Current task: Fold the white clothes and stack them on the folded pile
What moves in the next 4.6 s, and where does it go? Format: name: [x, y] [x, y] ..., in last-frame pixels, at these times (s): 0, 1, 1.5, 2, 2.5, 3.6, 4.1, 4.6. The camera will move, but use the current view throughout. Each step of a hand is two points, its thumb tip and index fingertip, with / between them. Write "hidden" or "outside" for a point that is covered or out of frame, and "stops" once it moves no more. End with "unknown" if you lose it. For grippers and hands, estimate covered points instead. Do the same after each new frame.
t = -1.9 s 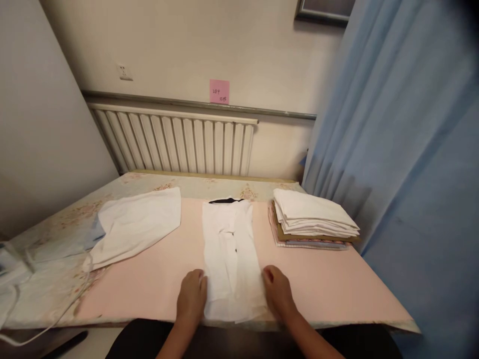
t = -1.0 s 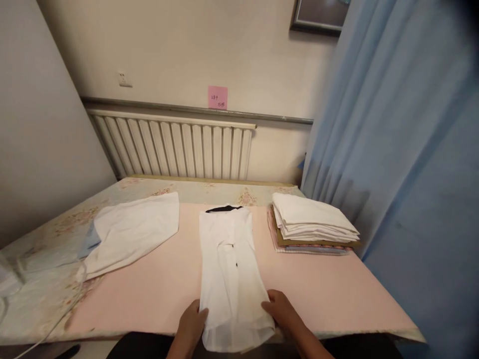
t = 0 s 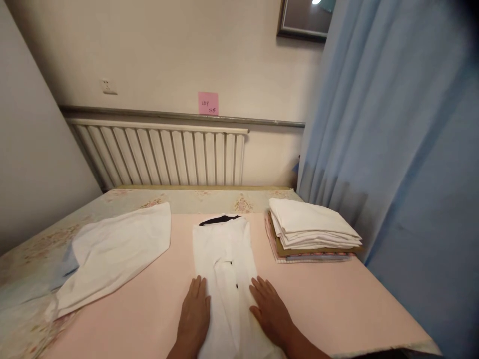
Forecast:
left hand: [205, 296]/[202, 281] [208, 279]/[209, 266] stops
right hand: [257, 307]/[249, 288] [256, 305]/[247, 287] [257, 304]/[247, 288] [256, 304]/[248, 288] [256, 304]/[247, 287] [256, 304]/[247, 287] [256, 304]/[247, 287] [247, 267]/[245, 257]

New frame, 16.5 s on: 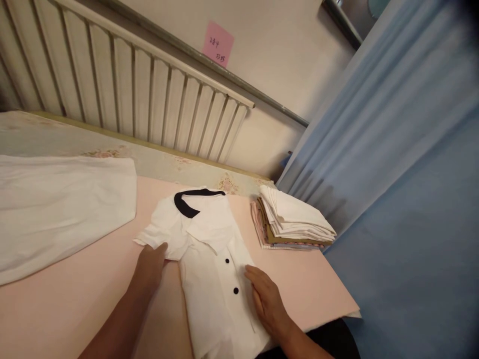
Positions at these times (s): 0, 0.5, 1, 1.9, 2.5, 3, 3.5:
white shirt with black collar: [210, 266] [205, 262] [203, 250] [204, 248] [206, 255] stops
right hand: [258, 288]/[247, 274] [217, 259]/[209, 245] [163, 250]/[160, 225] [165, 222]/[166, 231] [213, 216]/[214, 217] [214, 220]/[214, 219] [222, 227]/[221, 224]

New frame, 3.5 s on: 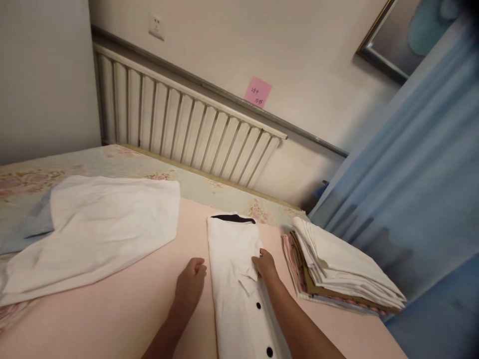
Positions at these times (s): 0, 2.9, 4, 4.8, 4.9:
white shirt with black collar: [239, 288] [260, 326] [257, 332] [262, 336] [262, 336]
left hand: [203, 266]/[204, 263] outside outside outside outside
right hand: [254, 259]/[252, 254] outside outside outside/[306, 357] outside/[304, 355]

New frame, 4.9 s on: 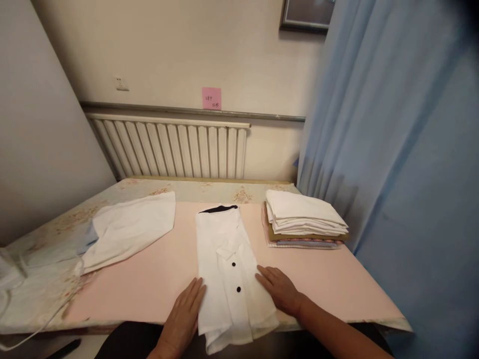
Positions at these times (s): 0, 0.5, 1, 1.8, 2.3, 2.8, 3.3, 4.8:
white shirt with black collar: [229, 272] [229, 272] [228, 272] [229, 283] [226, 260] [226, 267] stops
left hand: [192, 308]/[206, 287] [204, 297]/[217, 278] [207, 309]/[220, 288] [211, 313]/[220, 308] [208, 277]/[210, 277] [203, 296]/[207, 292] [194, 300]/[196, 288] [218, 279]/[218, 262]
right hand: [268, 287]/[257, 277] [258, 284]/[248, 271] [257, 299]/[244, 283] [256, 311]/[249, 306] [249, 273]/[249, 277] [256, 285]/[254, 286] [260, 289]/[255, 284] [241, 281]/[234, 265]

